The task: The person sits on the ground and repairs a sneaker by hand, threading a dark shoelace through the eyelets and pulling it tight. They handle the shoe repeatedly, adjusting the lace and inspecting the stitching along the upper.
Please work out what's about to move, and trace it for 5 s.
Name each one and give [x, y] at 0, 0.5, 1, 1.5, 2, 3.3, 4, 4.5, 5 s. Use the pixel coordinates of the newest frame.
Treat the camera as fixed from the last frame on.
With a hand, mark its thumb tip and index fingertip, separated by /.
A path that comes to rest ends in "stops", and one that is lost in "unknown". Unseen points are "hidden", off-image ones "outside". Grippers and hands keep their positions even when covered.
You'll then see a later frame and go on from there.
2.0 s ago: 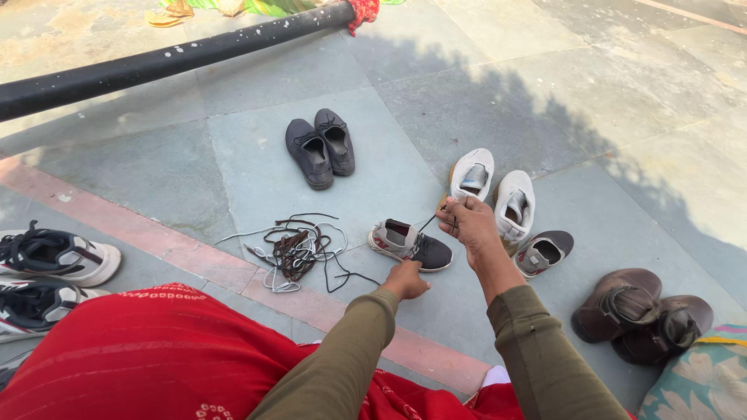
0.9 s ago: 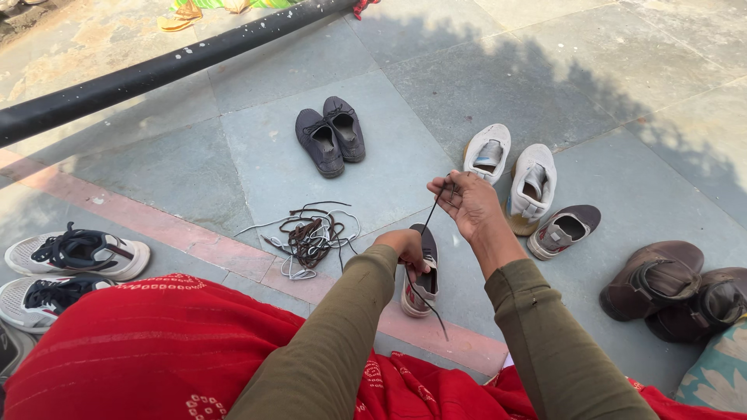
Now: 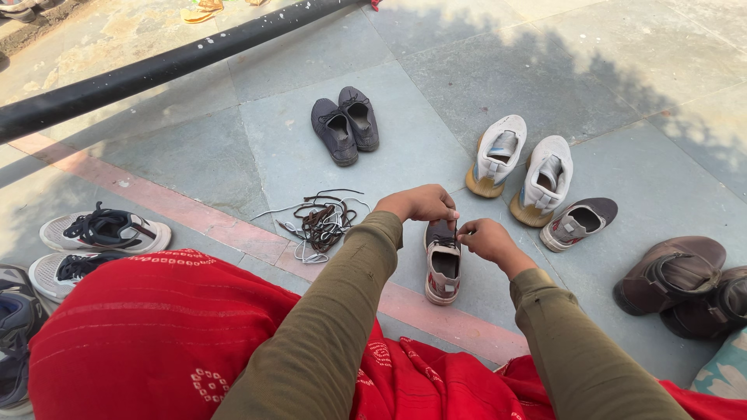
dark sneaker with grey and red heel: [442, 261] [442, 263] [438, 267] [444, 268] [442, 266] [441, 261] [435, 270] [436, 261] [424, 267]
black shoelace: [448, 238] [448, 234] [449, 237] [452, 241] [438, 240] [445, 239] [438, 250] [451, 244] [429, 237]
left hand: [456, 217]/[448, 228] [428, 215]/[423, 195] [441, 247]/[443, 246] [441, 243]/[441, 233] [410, 224]/[411, 232] [423, 249]/[425, 246] [408, 238]/[411, 236] [443, 255]/[441, 261] [445, 213]/[441, 221]
right hand: [460, 239]/[459, 239] [455, 242]/[456, 253] [452, 244]/[456, 254] [453, 241]/[456, 250] [465, 241]/[469, 242] [465, 218]/[462, 221] [454, 261]/[457, 262] [449, 242]/[443, 246] [433, 246]/[430, 250]

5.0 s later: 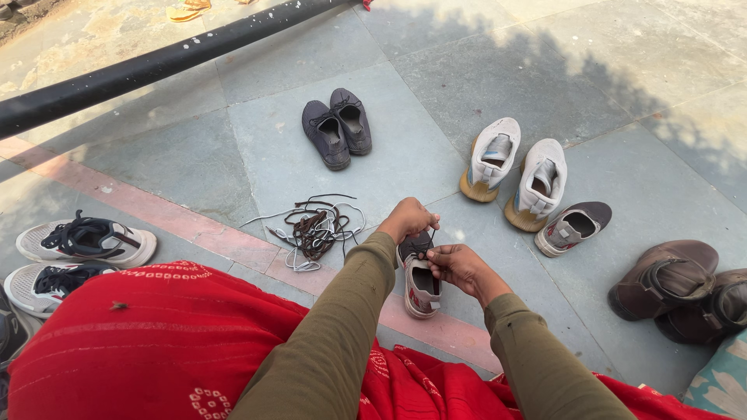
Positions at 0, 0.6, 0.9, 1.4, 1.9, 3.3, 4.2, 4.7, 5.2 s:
black shoelace: [425, 244] [435, 244] [436, 247] [436, 245] [430, 248] [427, 259] stops
left hand: [441, 219]/[437, 228] [426, 256]/[431, 245] [422, 253]/[433, 244] [418, 255]/[425, 248] [426, 252]/[417, 239] [408, 254]/[396, 256] [427, 250]/[430, 246] [423, 246]/[423, 243] [426, 254]/[431, 250]
right hand: [429, 253]/[426, 257] [434, 251]/[432, 256] [434, 250]/[435, 256] [432, 252]/[436, 258] [435, 247]/[433, 250] [443, 255]/[443, 273] [451, 243]/[451, 243] [450, 272]/[450, 272] [434, 251]/[436, 259]

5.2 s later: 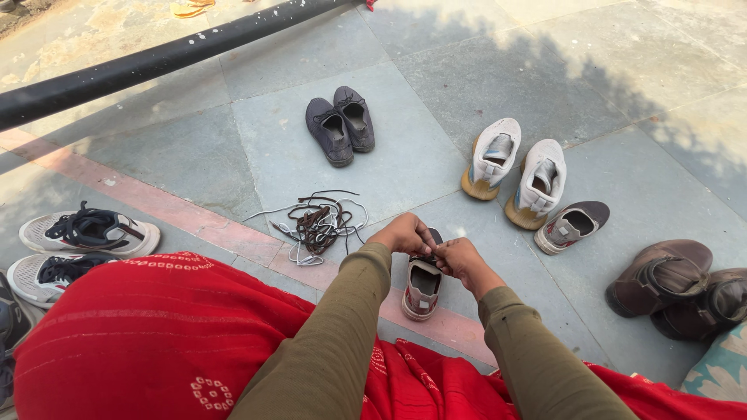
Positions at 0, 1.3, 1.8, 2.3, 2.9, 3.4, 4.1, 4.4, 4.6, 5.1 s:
dark sneaker with grey and red heel: [423, 275] [423, 275] [423, 272] [423, 270] [415, 269] [392, 120] stops
dark sneaker with grey and red heel: [572, 228] [572, 228] [572, 228] [572, 228] [572, 228] [572, 228] [571, 221] [574, 236] [493, 254] [424, 239]
black shoelace: [431, 253] [434, 253] [431, 251] [426, 250] [419, 250] [391, 105] stops
left hand: [427, 251]/[432, 247] [418, 255]/[423, 248] [424, 256]/[424, 251] [403, 253]/[407, 245] [424, 253]/[396, 277] [413, 190]/[395, 194] [436, 215]/[430, 226] [424, 223]/[412, 241] [395, 237]/[391, 239] [355, 276]/[356, 263]
right hand: [434, 248]/[436, 256] [432, 253]/[430, 257] [433, 252]/[431, 258] [435, 263]/[440, 268] [431, 249]/[443, 265] [436, 205]/[434, 209] [535, 235]/[547, 228] [522, 236]/[538, 237] [461, 237]/[471, 240] [399, 250]/[399, 247]

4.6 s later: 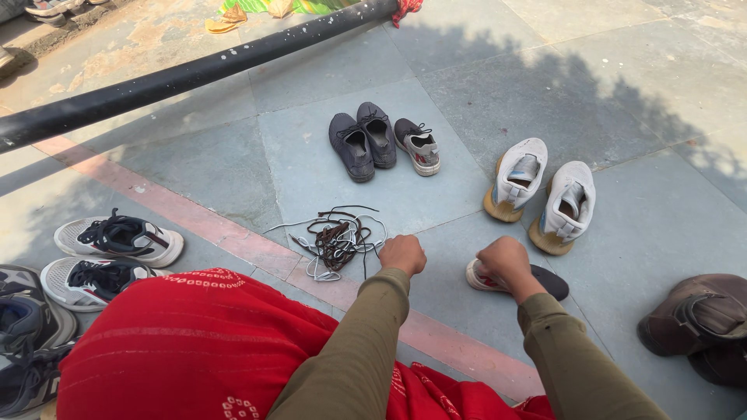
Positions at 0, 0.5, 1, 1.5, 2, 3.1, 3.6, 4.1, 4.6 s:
dark sneaker with grey and red heel: [518, 279] [447, 260] [437, 266] [436, 265] [443, 266] [457, 253] [453, 256] [449, 255] [443, 245]
black shoelace: [368, 255] [371, 251] [364, 249] [368, 249] [397, 227] [490, 271] [498, 263] [485, 279] [475, 268]
left hand: [417, 255]/[412, 256] [374, 292]/[375, 279] [385, 272]/[384, 262] [385, 283]/[385, 274] [453, 203]/[449, 192] [470, 221]/[480, 214] [448, 239]/[451, 238] [459, 253]/[460, 259] [451, 243]/[443, 237]
right hand: [483, 258]/[494, 261] [420, 268]/[420, 265] [437, 240]/[434, 241] [437, 232]/[432, 232] [444, 215]/[445, 206] [477, 202]/[467, 212] [573, 192]/[560, 196] [465, 249]/[465, 255] [482, 223]/[480, 226]

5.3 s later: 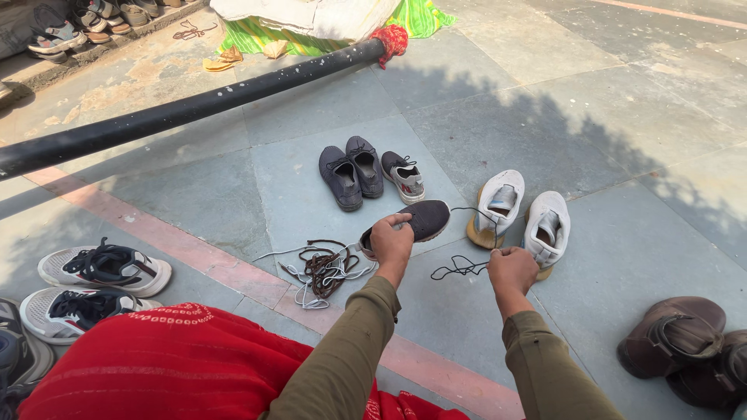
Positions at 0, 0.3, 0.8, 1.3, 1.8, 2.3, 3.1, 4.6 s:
dark sneaker with grey and red heel: [406, 229] [410, 218] [432, 207] [440, 207] [439, 208] [437, 208] [435, 204] [440, 200]
black shoelace: [473, 262] [466, 272] [452, 260] [450, 261] [449, 263] [447, 262] [450, 258] [452, 257]
left hand: [406, 222]/[408, 212] [423, 218]/[409, 207] [440, 211]/[426, 194] [444, 201]/[427, 194] [439, 199]/[425, 195] [441, 200]/[428, 193] [446, 203]/[429, 192] [455, 204]/[416, 180]
right hand: [493, 252]/[491, 259] [466, 246]/[473, 249] [450, 208]/[452, 208] [455, 212]/[457, 214] [451, 212]/[453, 215] [454, 213]/[455, 215] [457, 210]/[466, 205] [463, 212]/[476, 207]

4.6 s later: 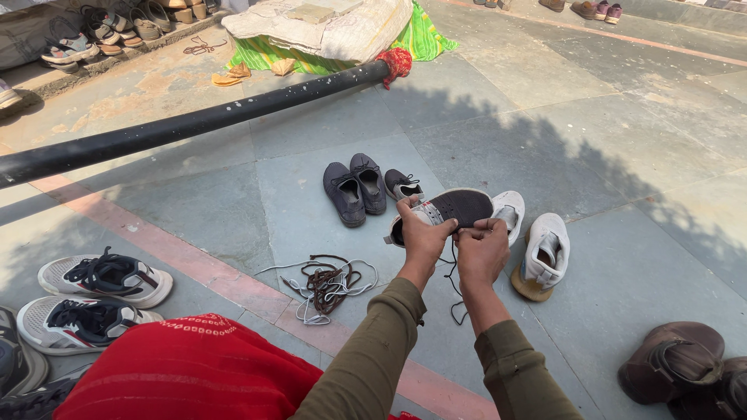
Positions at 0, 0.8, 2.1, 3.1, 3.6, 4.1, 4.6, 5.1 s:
dark sneaker with grey and red heel: [441, 217] [436, 217] [430, 238] [432, 239] [436, 237] [430, 242] [442, 234] [439, 231]
black shoelace: [452, 274] [450, 278] [454, 280] [454, 292] [455, 301] [449, 283] stops
left hand: [456, 222]/[418, 197] [449, 227]/[427, 195] [436, 223]/[431, 218] [439, 226]/[425, 213] [445, 222]/[435, 216] [441, 233]/[431, 221] [456, 228]/[453, 224] [459, 230]/[462, 225]
right hand: [463, 230]/[476, 226] [460, 230]/[461, 225] [457, 228]/[455, 223] [450, 238]/[451, 243] [453, 235]/[457, 239] [449, 244]/[450, 249] [462, 238]/[466, 242] [463, 237]/[468, 237]

